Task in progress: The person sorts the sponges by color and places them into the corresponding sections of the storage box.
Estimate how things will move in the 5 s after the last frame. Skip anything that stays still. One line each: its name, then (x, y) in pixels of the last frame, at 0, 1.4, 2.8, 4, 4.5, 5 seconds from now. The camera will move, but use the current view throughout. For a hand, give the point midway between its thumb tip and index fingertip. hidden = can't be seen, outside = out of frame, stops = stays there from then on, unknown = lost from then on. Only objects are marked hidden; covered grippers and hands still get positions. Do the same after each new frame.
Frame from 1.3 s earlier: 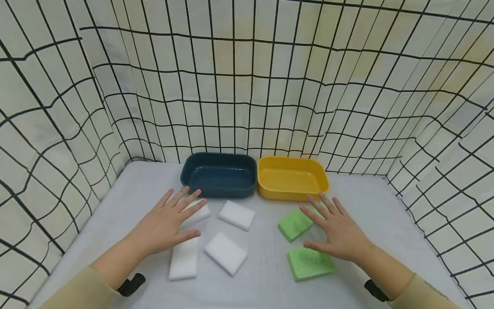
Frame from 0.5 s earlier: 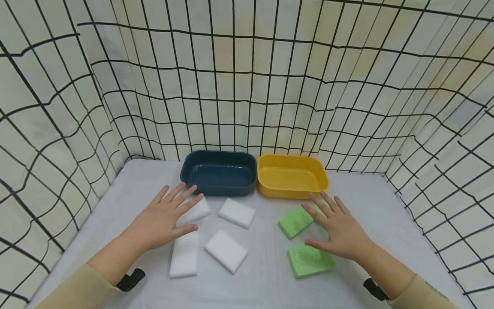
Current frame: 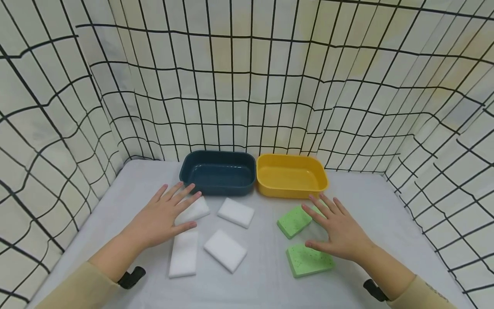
green sponge: (310, 259) (310, 260) (310, 244) (244, 174) (218, 169) (207, 176)
left hand: (190, 208) (173, 171) (178, 173) (178, 172) unknown
right hand: (294, 223) (305, 256) (309, 243) (246, 175) (218, 169) (206, 175)

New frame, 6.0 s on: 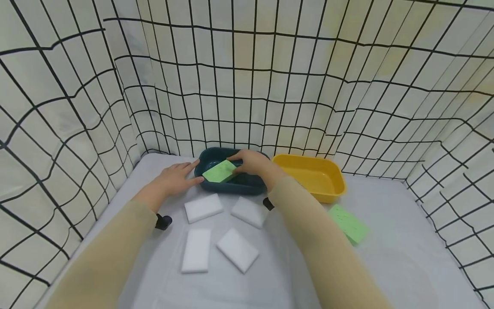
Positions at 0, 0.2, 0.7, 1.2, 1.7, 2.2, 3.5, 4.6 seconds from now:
green sponge: (350, 223) (350, 223) (350, 223) (350, 223) (350, 223) (351, 225) (358, 216) (288, 173)
right hand: (221, 166) (227, 164) (259, 168) (306, 194) (335, 217) (338, 225) (351, 222) (285, 177)

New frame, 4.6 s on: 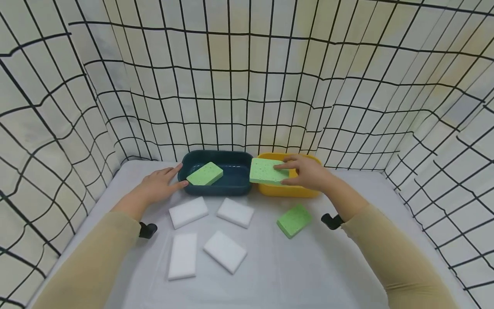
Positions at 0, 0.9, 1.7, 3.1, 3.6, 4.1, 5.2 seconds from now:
green sponge: (269, 172) (230, 172) (234, 177) stops
right hand: (268, 176) (228, 175) (231, 175) (294, 202) (292, 216) (290, 218) (288, 213)

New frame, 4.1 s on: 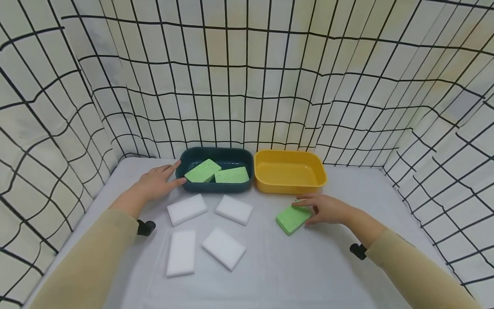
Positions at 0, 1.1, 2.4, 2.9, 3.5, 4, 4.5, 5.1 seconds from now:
green sponge: (293, 218) (291, 214) (242, 170) (225, 169) stops
right hand: (288, 215) (287, 211) (239, 169) (221, 168) (219, 172) (222, 168) (231, 165) (265, 168)

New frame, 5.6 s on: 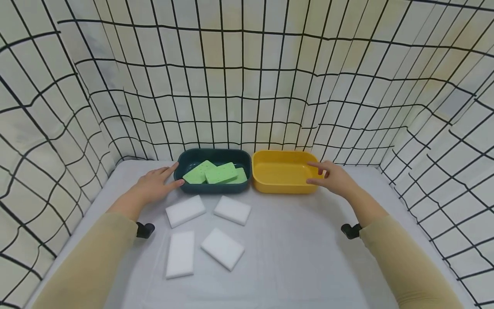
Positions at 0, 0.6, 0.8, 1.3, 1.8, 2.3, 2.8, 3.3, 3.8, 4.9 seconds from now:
right hand: (296, 173) (308, 173) stops

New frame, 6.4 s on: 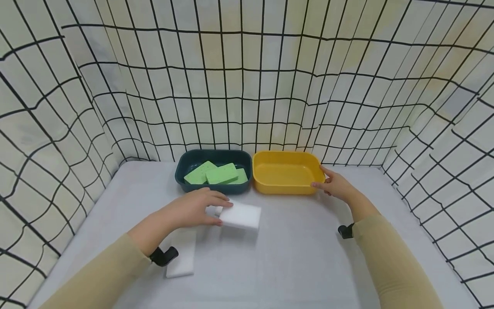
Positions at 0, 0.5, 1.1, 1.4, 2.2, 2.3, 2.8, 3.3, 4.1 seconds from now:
white sponge: (240, 215) (258, 182) (283, 168) (290, 175) stops
left hand: (219, 214) (237, 182) (264, 166) (272, 171) (273, 171) (274, 170) (261, 174) (227, 196) (217, 205)

